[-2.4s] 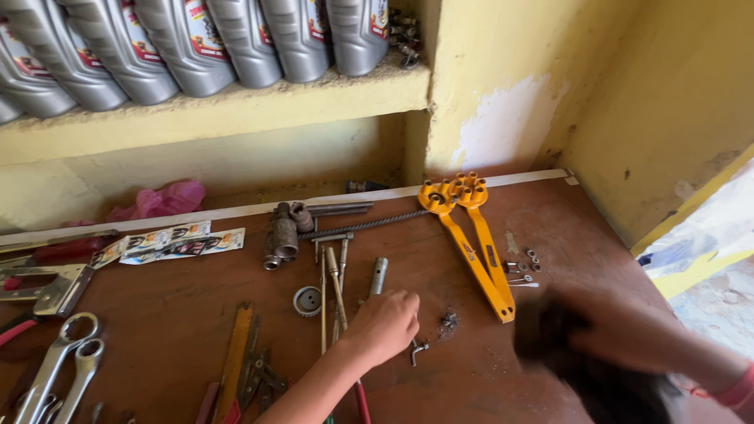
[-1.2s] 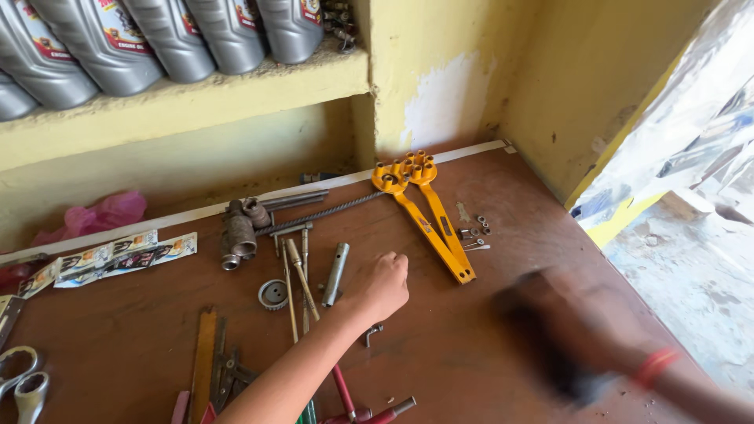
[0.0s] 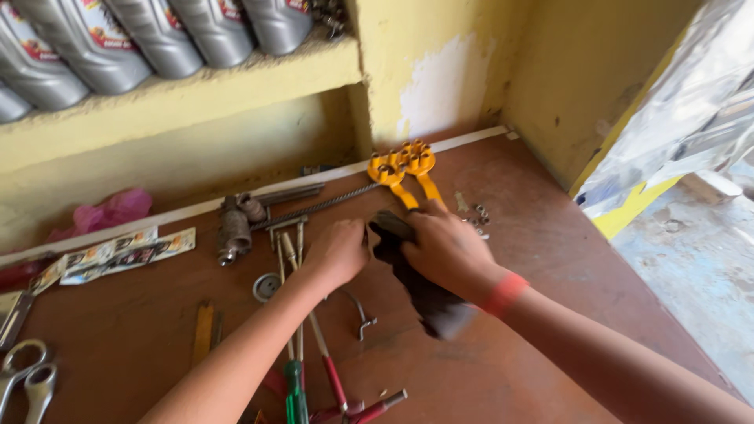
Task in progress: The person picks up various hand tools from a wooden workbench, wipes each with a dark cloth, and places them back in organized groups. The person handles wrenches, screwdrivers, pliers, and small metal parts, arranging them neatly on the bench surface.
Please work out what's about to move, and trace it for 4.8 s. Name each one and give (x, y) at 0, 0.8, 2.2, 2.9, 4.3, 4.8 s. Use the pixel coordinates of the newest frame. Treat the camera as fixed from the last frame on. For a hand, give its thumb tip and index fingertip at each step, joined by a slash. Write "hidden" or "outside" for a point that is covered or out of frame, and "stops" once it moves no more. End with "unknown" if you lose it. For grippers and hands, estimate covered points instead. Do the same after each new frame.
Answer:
dark cloth: (422, 283) (521, 316) (654, 406) (646, 237) (526, 262) (526, 262)
small dark metal parts: hidden hidden hidden hidden (383, 278) (410, 259)
left hand: (359, 245)/(358, 242) (438, 246)/(432, 247) (510, 326)/(487, 325) (446, 266)/(435, 256) (378, 266)/(396, 270) (403, 259)/(408, 251)
right hand: (412, 246)/(407, 226) (540, 316)/(509, 283) (648, 390)/(633, 345) (615, 221)/(611, 191) (436, 221)/(432, 218) (464, 211)/(458, 208)

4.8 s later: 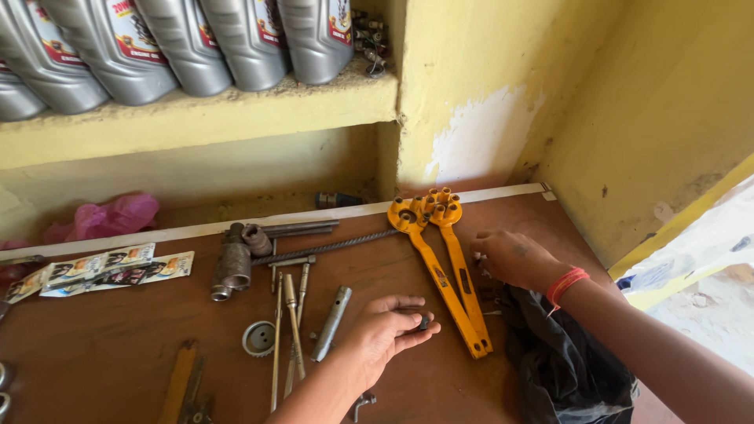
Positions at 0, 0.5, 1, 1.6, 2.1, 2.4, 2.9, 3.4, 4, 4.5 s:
dark cloth: (565, 359) (565, 359) (565, 359) (565, 359) (565, 359) (582, 369) outside outside (259, 404) outside
small dark metal parts: (424, 322) (438, 315) (434, 311) (475, 250) (472, 279) stops
green-handled screwdriver: (276, 365) (276, 365) (276, 365) (276, 365) (276, 365) (276, 365) (276, 365) (276, 365) (290, 408) (250, 145)
left hand: (415, 317)/(421, 305) (427, 319)/(408, 275) (433, 318)/(391, 277) (353, 290)/(363, 291) (300, 322)/(298, 325) (303, 320)/(301, 324) (281, 324)/(323, 341) (258, 325)/(288, 325) outside (227, 292)/(224, 298)
right hand: (486, 264)/(480, 259) (469, 305)/(449, 286) (451, 313)/(444, 316) (488, 243)/(487, 237) (513, 305)/(520, 250) (571, 289)/(565, 280) (374, 228)/(358, 198) (294, 337)/(288, 291) (362, 291)/(359, 273) (173, 229)/(197, 206)

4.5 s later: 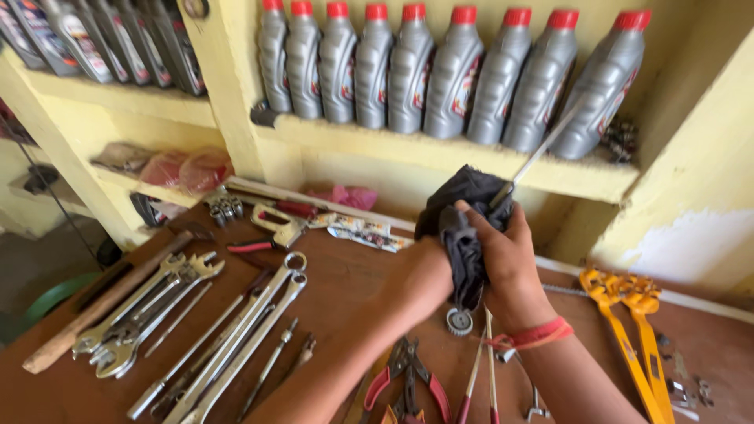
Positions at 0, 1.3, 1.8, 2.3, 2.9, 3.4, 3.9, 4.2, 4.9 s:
dark cloth: (463, 224) (502, 205) (431, 243) (453, 265) (475, 281) (503, 254) (606, 331) outside outside
green-handled screwdriver: (518, 177) (417, 204) (390, 201) (393, 174) (411, 167) (412, 160) (513, 205) (583, 331) outside
left hand: (470, 264)/(456, 269) (426, 204)/(436, 207) (407, 203)/(420, 211) (378, 155)/(393, 171) (386, 142)/(407, 170) (390, 141)/(419, 168) (490, 177)/(515, 197) (585, 286)/(595, 289) (610, 397)/(605, 394)
right hand: (470, 211)/(478, 203) (525, 169)/(514, 162) (420, 263)/(436, 222) (450, 233)/(441, 226) (469, 230)/(453, 244) (460, 265)/(485, 226) (576, 278)/(547, 290) (682, 320)/(677, 321) outside

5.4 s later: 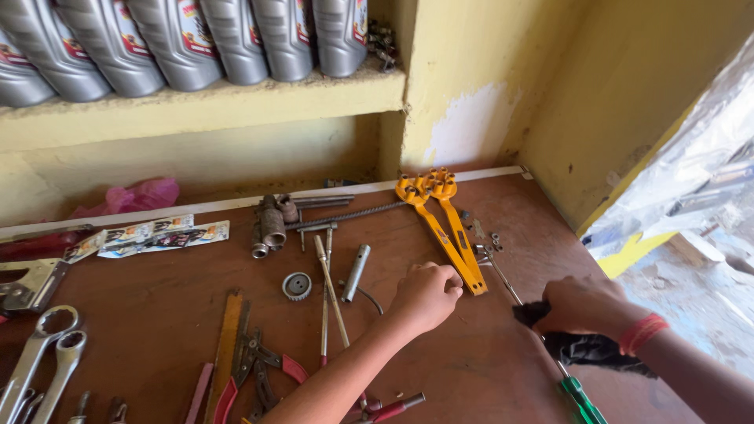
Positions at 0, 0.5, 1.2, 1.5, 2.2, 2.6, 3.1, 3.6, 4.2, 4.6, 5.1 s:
dark cloth: (577, 342) (397, 277) (376, 246) (389, 260) (323, 221) (252, 219) (258, 139) (218, 124) (211, 160) (200, 242) (214, 265)
red T-handle socket wrench: (342, 326) (342, 326) (342, 326) (333, 335) (256, 256) (216, 257) (171, 231) (180, 225) (126, 255) (104, 216) (100, 235)
left hand: (458, 291)/(455, 287) (337, 281)/(327, 286) (363, 318)/(335, 333) (351, 327)/(344, 330) (298, 252)/(305, 259) (261, 253)/(274, 269) (232, 229)/(233, 249) (243, 191)/(255, 180) (78, 116)/(120, 143) (35, 115)/(77, 126) outside/(29, 139)
right hand: (534, 329)/(552, 312) (357, 263)/(374, 247) (346, 227)/(364, 218) (359, 240)/(372, 226) (329, 182)/(325, 182) (260, 171)/(254, 193) (253, 79)/(253, 75) (191, 94)/(234, 71) (193, 95)/(193, 107) (166, 210)/(199, 198) (178, 207)/(173, 228)

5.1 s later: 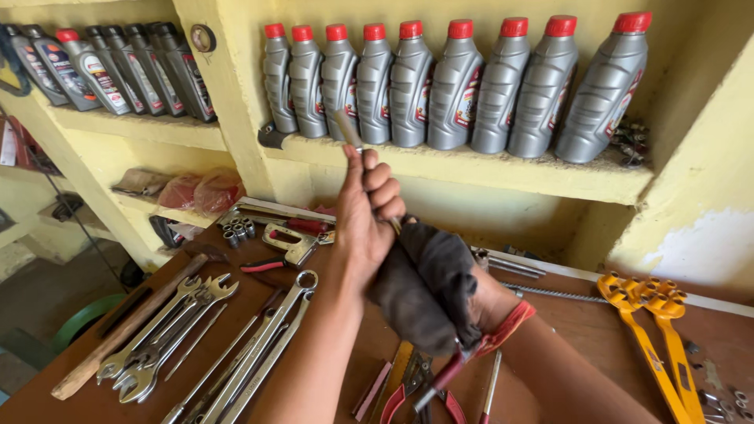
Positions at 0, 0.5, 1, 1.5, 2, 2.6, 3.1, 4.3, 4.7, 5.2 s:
dark cloth: (426, 285) (424, 298) (453, 261) (479, 284) (518, 206) (554, 210) (493, 232) outside outside outside
red T-handle socket wrench: (406, 241) (396, 231) (404, 238) (403, 224) (452, 249) (404, 259) (405, 270) outside outside outside
left hand: (341, 149)/(370, 168) (328, 135)/(358, 161) (332, 123)/(363, 150) (317, 138)/(351, 156) (470, 248)/(448, 225) (469, 238)/(447, 246) (458, 241)/(451, 248) (713, 322)/(722, 335) outside outside
right hand: (418, 232)/(407, 246) (409, 285)/(435, 266) (476, 223)/(459, 238) (492, 258)/(486, 252) (546, 188)/(525, 192) (558, 166)/(559, 161) (468, 204)/(490, 192) (733, 390)/(732, 375) outside outside

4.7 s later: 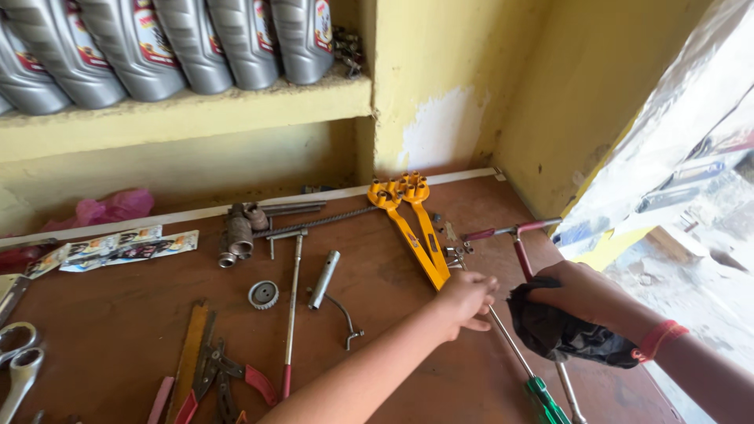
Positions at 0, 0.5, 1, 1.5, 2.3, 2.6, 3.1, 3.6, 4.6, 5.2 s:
dark cloth: (563, 327) (568, 345) (559, 337) (377, 276) (303, 222) (184, 242) (149, 170) (198, 163) (141, 240) (123, 241)
red T-handle socket wrench: (542, 312) (545, 334) (537, 330) (486, 338) hidden hidden hidden hidden hidden hidden
red T-handle socket wrench: (291, 324) (291, 324) (291, 324) (278, 339) (198, 328) (161, 272) (61, 291) outside outside outside
left hand: (497, 279)/(503, 293) (472, 305)/(469, 314) (450, 301)/(449, 309) (300, 315)/(282, 321) (244, 311)/(245, 332) (204, 284)/(212, 282) (139, 280)/(152, 307) (82, 270)/(94, 298) (65, 192)/(91, 195) (14, 190)/(33, 200)
right hand: (528, 294)/(535, 289) (534, 318)/(533, 312) (522, 319)/(529, 308) (351, 251)/(368, 240) (308, 182)/(308, 190) (165, 238)/(197, 211) (141, 109)/(146, 124) (141, 115)/(198, 131) (124, 230)/(151, 201) (113, 234)/(111, 186)

